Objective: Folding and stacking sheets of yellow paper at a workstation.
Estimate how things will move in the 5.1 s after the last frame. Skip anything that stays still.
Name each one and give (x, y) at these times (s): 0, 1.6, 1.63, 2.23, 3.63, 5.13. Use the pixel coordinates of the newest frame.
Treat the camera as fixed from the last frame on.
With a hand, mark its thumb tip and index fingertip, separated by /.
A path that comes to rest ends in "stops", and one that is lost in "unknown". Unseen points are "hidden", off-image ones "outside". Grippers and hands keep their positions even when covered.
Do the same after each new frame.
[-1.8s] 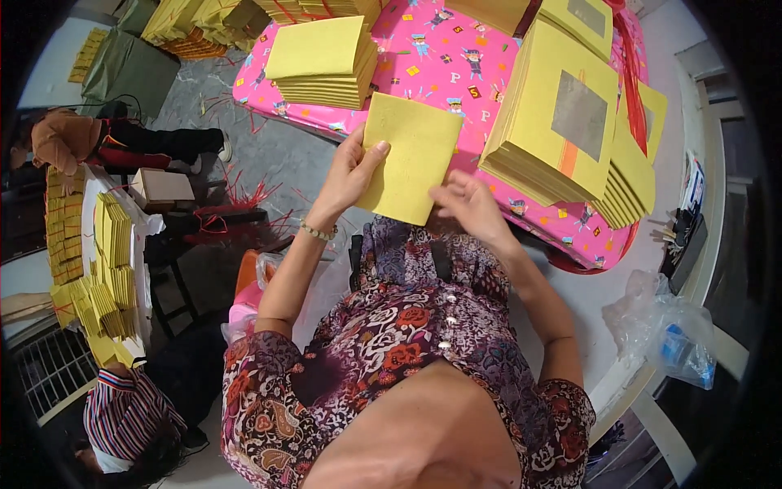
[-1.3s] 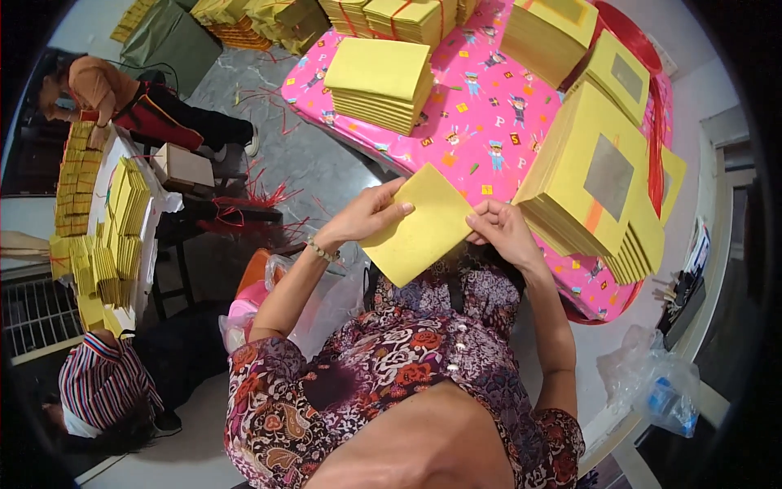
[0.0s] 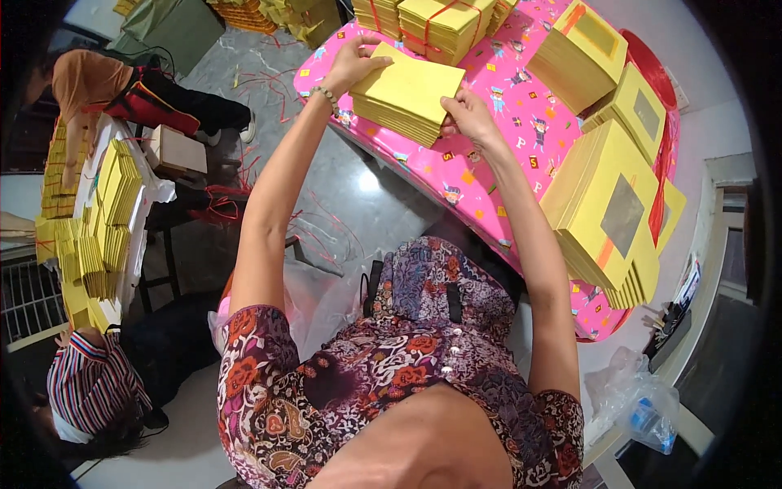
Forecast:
folded yellow paper packet: (409, 83) (409, 86) (407, 87) (380, 64) hidden hidden
stack of folded yellow paper: (403, 110) (451, 117) (450, 118) (406, 97) (418, 119) (506, 148)
left hand: (394, 61)/(381, 44) (406, 100)/(403, 66) (401, 99)/(399, 66) (364, 61)/(376, 45) (402, 115)/(400, 120) (482, 178)/(447, 126)
right hand: (440, 98)/(444, 105) (438, 126)/(453, 125) (434, 134)/(447, 133) (482, 271)/(482, 267) (432, 122)/(448, 106) (450, 168)/(521, 124)

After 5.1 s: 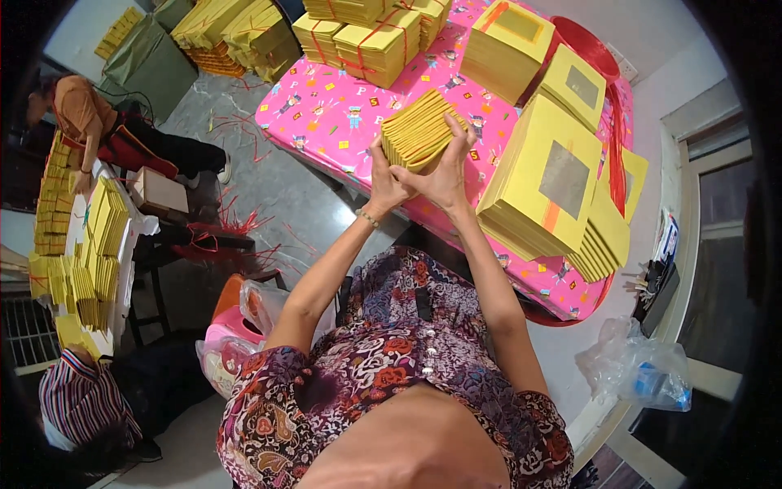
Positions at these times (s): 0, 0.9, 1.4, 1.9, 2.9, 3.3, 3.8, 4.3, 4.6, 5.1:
stack of folded yellow paper: (423, 131) (551, 173) (625, 191) (608, 200) (573, 186) (570, 179) (570, 171) (564, 205) (568, 225) (566, 228)
second stack of folded yellow paper: (602, 240) (602, 240) (602, 240) (602, 240) (558, 243) (550, 229) (554, 220) (569, 253) (568, 270) (556, 269)
left hand: (429, 176)/(388, 133) (545, 161)/(527, 111) (643, 174)/(633, 175) (625, 189)/(619, 187) (587, 161)/(578, 163) (581, 141)/(571, 144) (577, 131)/(570, 136) (583, 191)/(572, 193) (589, 216)/(581, 227) (584, 219)/(576, 230)
right hand: (393, 169)/(453, 116) (571, 208)/(599, 186) (596, 260)/(612, 261) (558, 277)/(573, 276) (546, 250)/(557, 268) (542, 225)/(554, 257) (549, 221)/(558, 255) (562, 248)/(562, 243) (583, 258)/(569, 251) (579, 242)/(565, 236)

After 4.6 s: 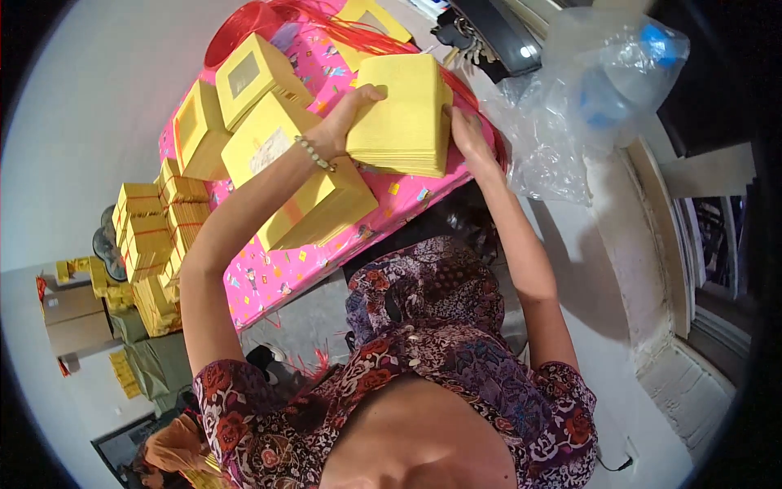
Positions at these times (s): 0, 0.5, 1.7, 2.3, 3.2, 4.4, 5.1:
stack of folded yellow paper: (398, 112) (406, 111) (409, 105) (411, 104) (397, 101) (400, 113) (360, 124)
second stack of folded yellow paper: (428, 153) (426, 162) (433, 162) (435, 162) (429, 162) (449, 139) (417, 142)
left hand: (383, 93)/(403, 99) (385, 100)/(403, 108) (367, 156)/(377, 138) (363, 140)/(385, 125) (356, 151)/(381, 135) (307, 159)/(321, 160) (330, 95)/(349, 103)
right hand: (451, 103)/(444, 109) (438, 94)/(430, 102) (448, 98)/(444, 102) (454, 95)/(438, 92) (474, 122)/(462, 107) (439, 190)/(440, 182) (425, 190)/(425, 181)

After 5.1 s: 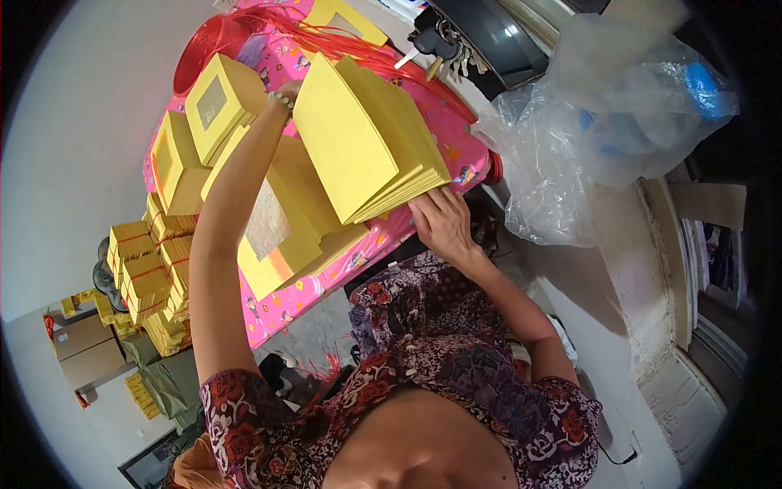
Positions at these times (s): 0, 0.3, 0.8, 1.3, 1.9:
stack of folded yellow paper: (354, 138) (363, 137) (389, 131) stops
second stack of folded yellow paper: (415, 153) (425, 152) (426, 180) stops
left hand: (321, 109)/(343, 115) (339, 70)/(362, 79) (261, 89)/(289, 57) (370, 273)/(389, 240) (405, 298)/(410, 274)
right hand: (425, 205)/(425, 196) (428, 209)/(428, 201) (486, 176)/(484, 166) (510, 49)/(543, 26) (522, 34)/(554, 15)

